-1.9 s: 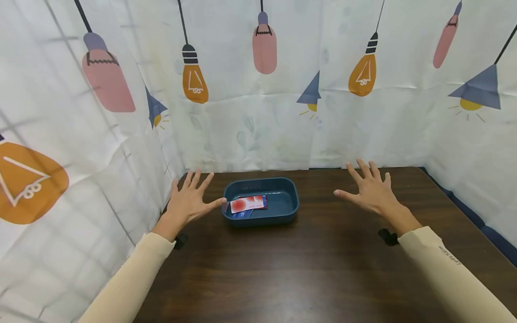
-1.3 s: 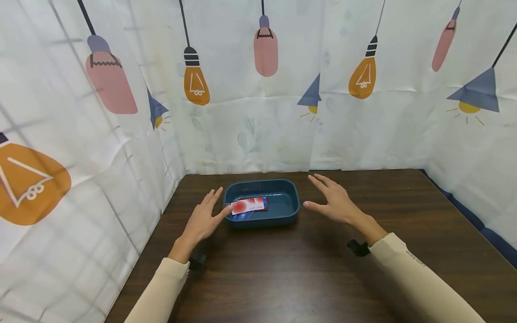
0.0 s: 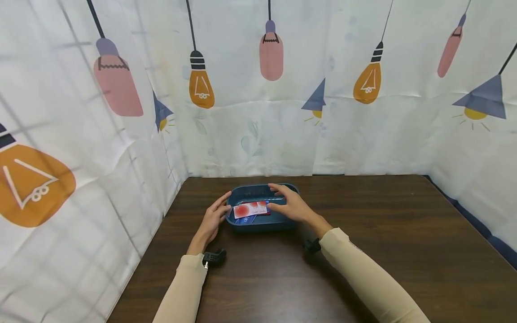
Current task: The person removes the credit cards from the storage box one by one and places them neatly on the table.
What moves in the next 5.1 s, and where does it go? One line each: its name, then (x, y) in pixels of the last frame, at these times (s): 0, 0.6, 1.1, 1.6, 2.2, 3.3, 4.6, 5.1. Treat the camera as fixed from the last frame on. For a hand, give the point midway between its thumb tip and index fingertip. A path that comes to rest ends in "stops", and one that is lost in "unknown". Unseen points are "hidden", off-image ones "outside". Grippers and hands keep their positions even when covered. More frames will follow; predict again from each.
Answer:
red and white card: (246, 210) (246, 210) (246, 210) (246, 210) (245, 211) (246, 210) (248, 202) (250, 195)
right hand: (260, 196) (248, 198) (242, 202) (244, 205) (246, 210) (246, 210) (247, 200) (250, 194)

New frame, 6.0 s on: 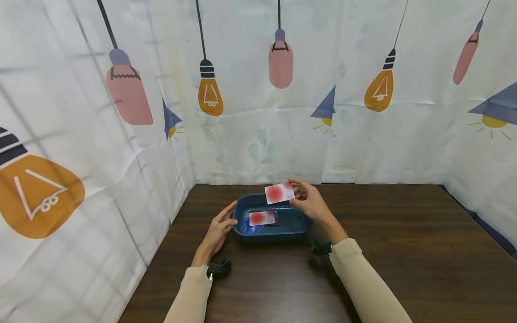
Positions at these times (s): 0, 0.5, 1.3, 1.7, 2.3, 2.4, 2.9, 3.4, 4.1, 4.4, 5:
red and white card: (279, 193) (295, 190) (309, 189) (317, 189) (327, 192) (327, 193) (329, 201) (330, 204) (328, 203) (327, 202) (323, 199)
right hand: (282, 192) (297, 190) (311, 189) (320, 188) (330, 192) (331, 193) (333, 201) (332, 204) (331, 204) (330, 202) (327, 199)

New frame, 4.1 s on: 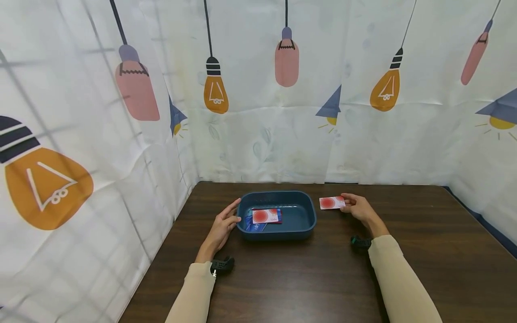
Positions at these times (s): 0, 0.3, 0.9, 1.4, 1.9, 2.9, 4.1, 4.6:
red and white card: (332, 203) (331, 201) (327, 198) (326, 196) stops
right hand: (335, 203) (334, 202) (330, 198) (329, 197) (328, 196) (327, 196) (314, 187) (276, 197)

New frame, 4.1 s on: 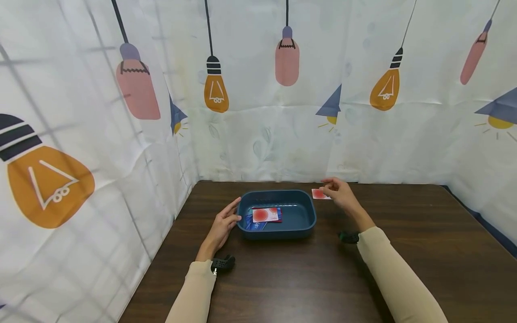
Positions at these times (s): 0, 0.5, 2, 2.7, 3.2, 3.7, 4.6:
right hand: (314, 186) (276, 196) (262, 212) stops

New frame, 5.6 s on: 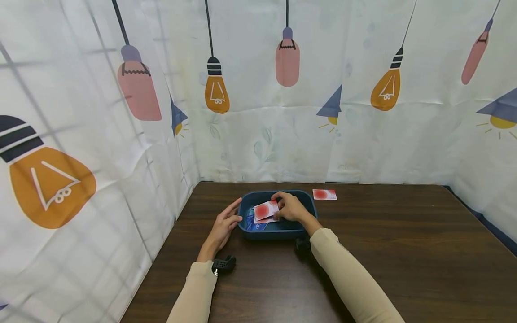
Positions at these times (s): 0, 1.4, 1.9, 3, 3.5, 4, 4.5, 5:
red and white card: (267, 210) (271, 193) (282, 190) (312, 182) (326, 182) (336, 186) (340, 191) (345, 194)
right hand: (264, 209) (271, 191) (283, 187) (314, 181) (329, 182) (339, 185) (342, 191) (348, 195)

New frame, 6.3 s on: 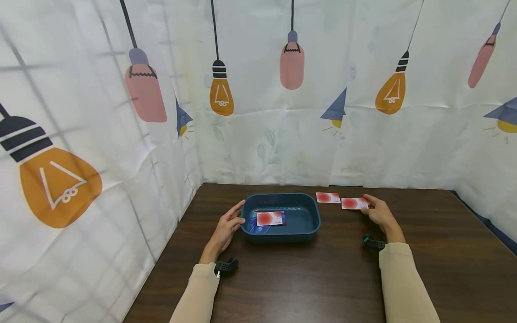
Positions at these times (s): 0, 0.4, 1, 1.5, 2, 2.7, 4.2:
right hand: (358, 204) (358, 203) (357, 200) (355, 199) (355, 199) (355, 199) (340, 194)

